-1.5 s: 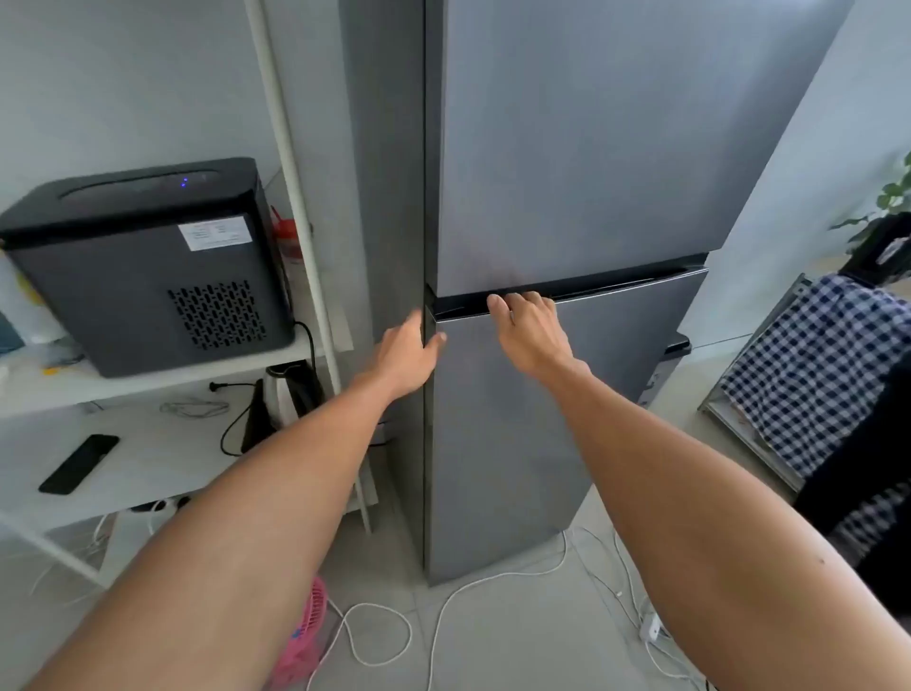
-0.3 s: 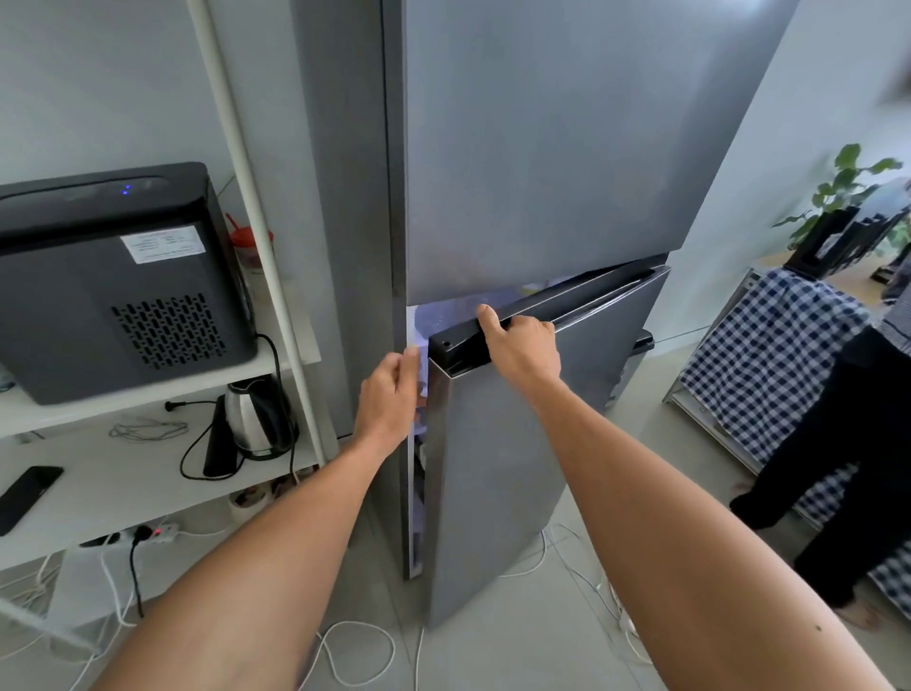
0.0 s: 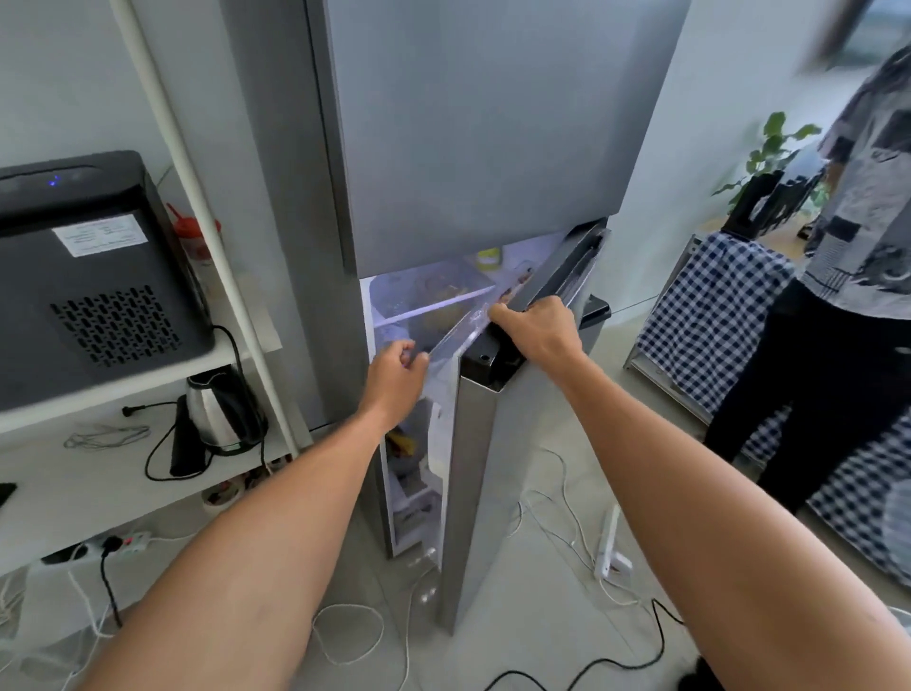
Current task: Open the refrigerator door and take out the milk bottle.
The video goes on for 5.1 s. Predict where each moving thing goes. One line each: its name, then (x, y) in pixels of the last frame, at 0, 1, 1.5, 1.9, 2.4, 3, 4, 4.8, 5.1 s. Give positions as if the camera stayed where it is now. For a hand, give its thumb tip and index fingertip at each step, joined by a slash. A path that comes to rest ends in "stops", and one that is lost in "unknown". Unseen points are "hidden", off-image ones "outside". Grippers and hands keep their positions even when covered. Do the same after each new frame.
grey lower refrigerator door: (510, 420) (646, 447) (643, 422) (638, 413) (644, 420) (632, 460) (493, 417) (497, 392) (511, 398)
white plastic milk bottle: hidden (651, 490) (651, 490) (654, 491) (612, 477) (569, 470) (347, 407) (345, 384) (365, 382)
blue bottle cap: hidden (678, 439) (678, 439) (658, 440) (591, 416) (577, 393) (328, 328) (324, 308) (347, 301)
left hand: (422, 353)/(420, 355) (691, 444)/(666, 421) (638, 432)/(637, 459) (633, 429)/(663, 465) (597, 407)/(593, 445) (544, 389)/(551, 418) (303, 346)/(311, 383) (303, 328)/(298, 362) (326, 321)/(318, 355)
right hand: (495, 305)/(526, 334) (829, 388)/(823, 385) (831, 367)/(831, 383) (817, 368)/(823, 382) (808, 369)/(810, 385) (758, 388)/(758, 409) (422, 341)/(425, 336) (402, 342)/(389, 288) (412, 355)/(410, 319)

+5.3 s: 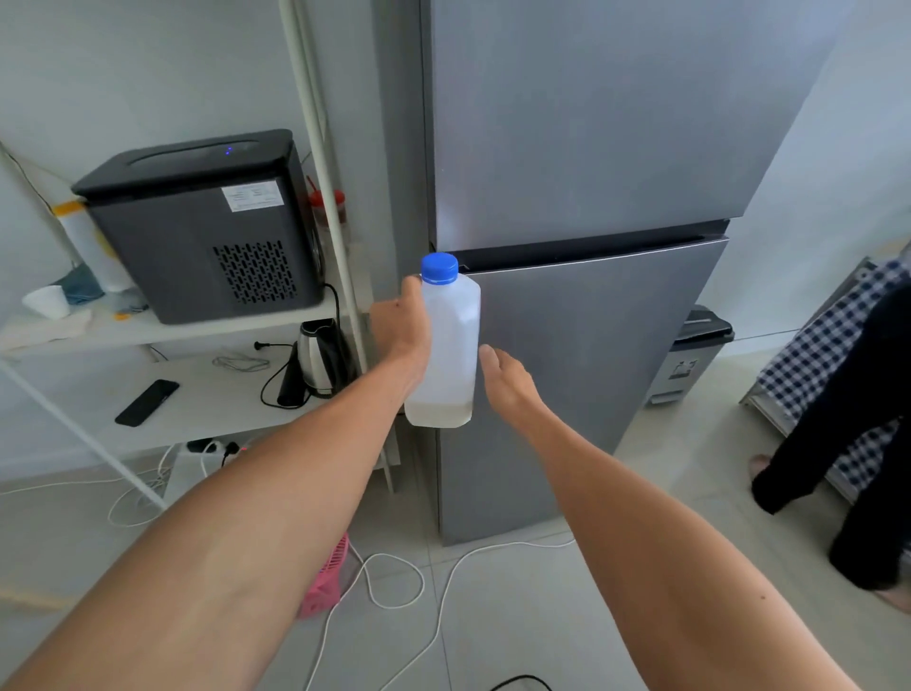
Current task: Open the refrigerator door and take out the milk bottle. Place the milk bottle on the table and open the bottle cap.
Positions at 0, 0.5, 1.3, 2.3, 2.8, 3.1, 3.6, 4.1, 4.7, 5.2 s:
white plastic milk bottle: (446, 348) (534, 386) outside hidden hidden hidden hidden hidden hidden hidden
blue bottle cap: (440, 266) (550, 302) outside hidden hidden hidden hidden hidden hidden hidden
left hand: (421, 281)/(414, 312) (525, 313)/(511, 347) outside unknown
right hand: (488, 350)/(478, 375) (570, 397)/(535, 423) outside unknown

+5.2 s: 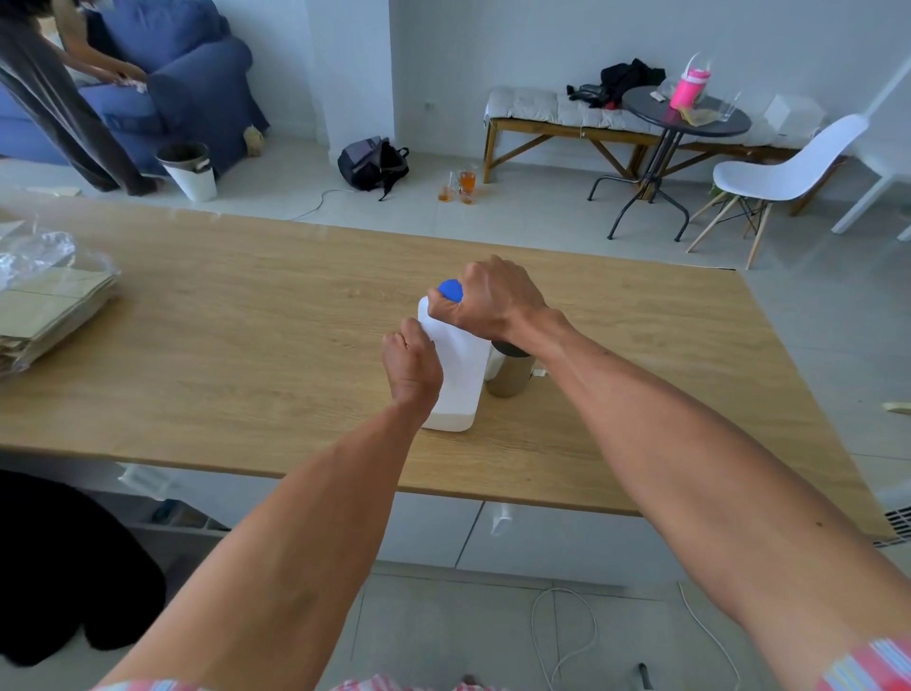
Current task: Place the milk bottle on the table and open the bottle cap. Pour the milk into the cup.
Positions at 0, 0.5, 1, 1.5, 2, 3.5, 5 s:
white plastic milk bottle: (455, 365) (457, 363) (456, 364) (455, 364) (457, 361) (460, 362) (437, 388)
blue bottle cap: (451, 291) (452, 288) (451, 286) (522, 328) (505, 419) stops
left hand: (409, 335)/(419, 347) (408, 332)/(420, 348) (408, 334)/(423, 348) (413, 339)/(418, 351) (417, 334)/(418, 352) (427, 313)/(417, 358) (474, 317)/(457, 338)
right hand: (437, 294)/(485, 303) (426, 296)/(460, 275) (430, 301)/(456, 291) (507, 342)/(521, 321) (494, 428)/(500, 416) (533, 380)/(528, 383) (533, 381)/(523, 379)

